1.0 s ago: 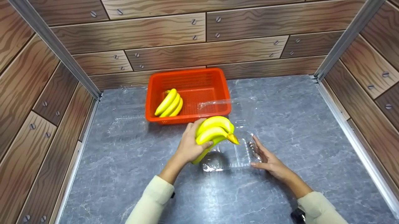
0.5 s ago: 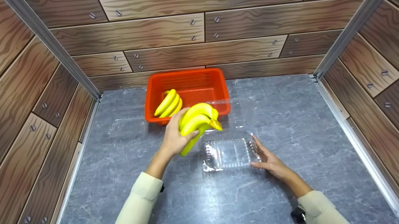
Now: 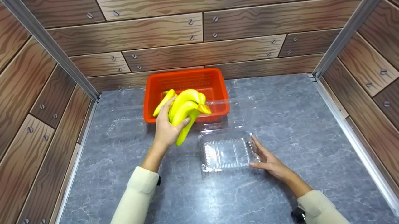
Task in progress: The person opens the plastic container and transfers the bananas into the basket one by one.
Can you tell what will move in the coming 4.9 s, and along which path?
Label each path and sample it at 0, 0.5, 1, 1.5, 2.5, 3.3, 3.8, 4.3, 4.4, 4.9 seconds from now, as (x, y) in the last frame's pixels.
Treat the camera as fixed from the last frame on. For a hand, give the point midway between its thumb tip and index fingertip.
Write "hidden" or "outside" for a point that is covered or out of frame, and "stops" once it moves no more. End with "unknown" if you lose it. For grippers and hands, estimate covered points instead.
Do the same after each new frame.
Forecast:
large yellow banana bunch: (186, 111) (179, 94) (189, 90) (198, 85) (198, 93) (193, 94) stops
left hand: (189, 111) (182, 97) (192, 94) (198, 90) (199, 99) (193, 97) (197, 125) (211, 139) (212, 139) (222, 139)

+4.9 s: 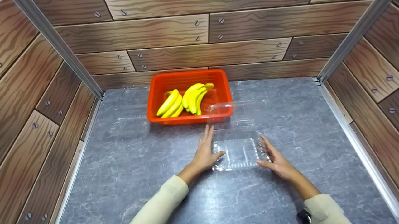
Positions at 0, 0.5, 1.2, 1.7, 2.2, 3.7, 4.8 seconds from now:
clear plastic clamshell container: (238, 144) (256, 143) (264, 140) (261, 134) (259, 125) (255, 113) (256, 112)
left hand: (224, 141) (241, 138) (249, 132) (246, 135) (249, 135) (246, 121) (246, 122)
right hand: (264, 149) (280, 150) (291, 147) (292, 140) (289, 131) (287, 119) (290, 119)

